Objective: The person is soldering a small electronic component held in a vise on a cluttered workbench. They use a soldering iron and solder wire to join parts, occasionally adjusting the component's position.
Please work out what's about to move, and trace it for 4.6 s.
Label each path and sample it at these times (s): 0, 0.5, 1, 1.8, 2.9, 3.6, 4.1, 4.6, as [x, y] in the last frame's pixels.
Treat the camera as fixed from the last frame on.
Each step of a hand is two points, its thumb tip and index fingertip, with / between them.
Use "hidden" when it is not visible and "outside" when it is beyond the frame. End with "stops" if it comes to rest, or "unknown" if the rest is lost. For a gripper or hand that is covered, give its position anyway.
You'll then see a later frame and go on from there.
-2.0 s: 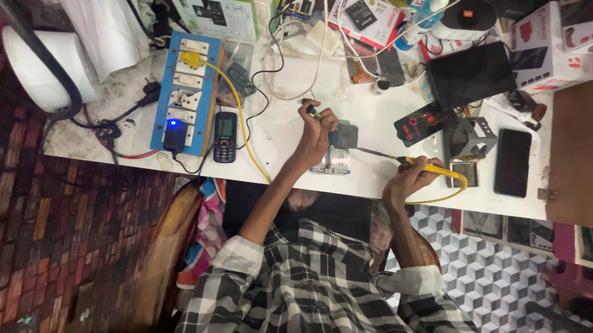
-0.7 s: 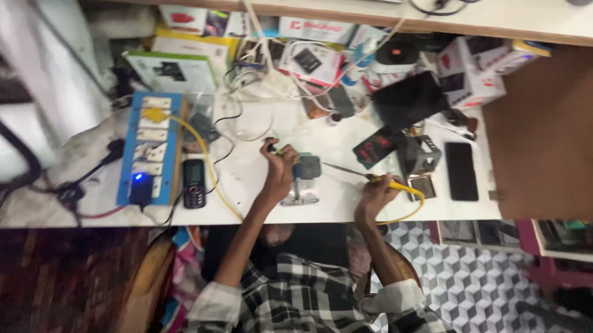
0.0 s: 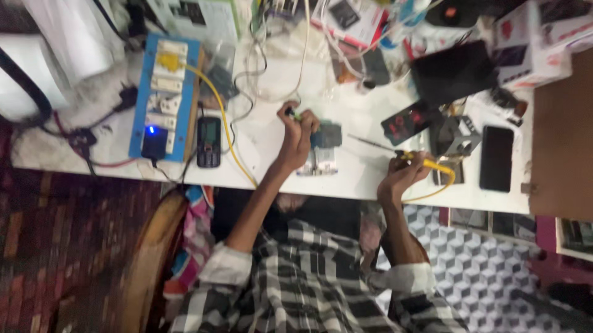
yellow soldering iron: [410, 157] [401, 154] [402, 154] [406, 163] [405, 164] [402, 161] [406, 162] [393, 171]
left hand: [308, 116]/[301, 108] [312, 118]/[307, 105] [318, 118]/[310, 107] [315, 119]/[307, 107] [317, 123]/[309, 112] stops
right hand: [423, 152]/[419, 153] [416, 149]/[408, 156] [416, 149]/[410, 154] [426, 159]/[414, 162] [423, 160]/[417, 161] [419, 157]/[413, 159] [423, 161]/[415, 161] [405, 168]/[406, 170]

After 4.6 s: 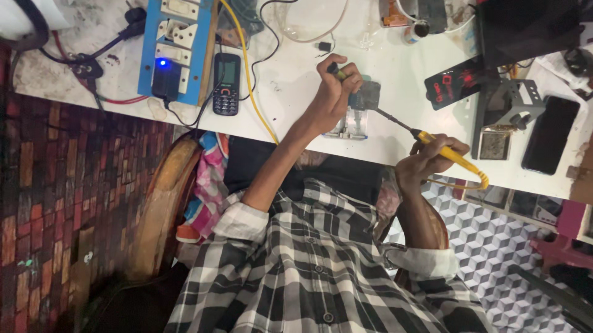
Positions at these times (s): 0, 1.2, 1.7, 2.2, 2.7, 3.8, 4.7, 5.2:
yellow soldering iron: [429, 140] [399, 156] [430, 144] [441, 122] [438, 120] [437, 125] [448, 143] [416, 155]
left hand: [354, 78]/[347, 63] [351, 78]/[342, 65] [350, 76]/[342, 66] [350, 78]/[345, 61] [351, 81]/[344, 66] [352, 81]/[343, 72] [346, 70]/[339, 59] [344, 68]/[338, 57]
right hand: [445, 138]/[444, 141] [400, 151]/[395, 156] [444, 146]/[446, 148] [464, 117]/[453, 121] [462, 116]/[451, 118] [455, 119]/[452, 122] [460, 147]/[455, 139] [423, 156]/[433, 157]

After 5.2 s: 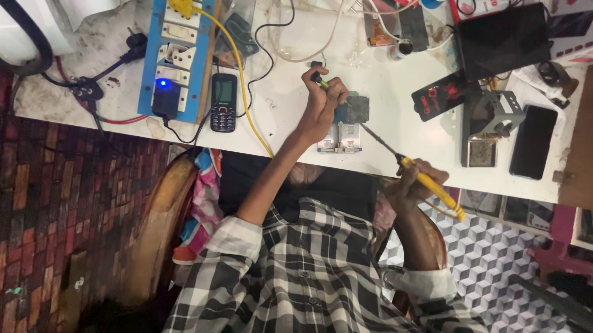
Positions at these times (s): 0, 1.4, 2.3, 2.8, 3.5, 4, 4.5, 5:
yellow soldering iron: [410, 165] [421, 160] [424, 153] [428, 140] [428, 133] [441, 137] [435, 138] [436, 141]
right hand: [416, 166]/[425, 166] [427, 161]/[432, 163] [437, 153]/[436, 155] [443, 137]/[439, 140] [443, 127]/[441, 130] [457, 133]/[452, 132] [448, 134]/[444, 135] [449, 139]/[445, 139]

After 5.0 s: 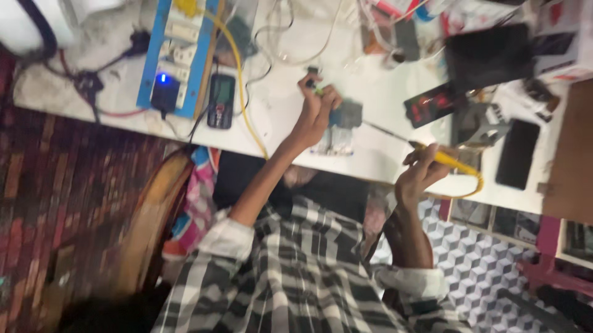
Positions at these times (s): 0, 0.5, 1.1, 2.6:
right hand: [436, 147]/[433, 147] [444, 138]/[435, 146] [438, 136]/[434, 138] [435, 137]/[432, 139]

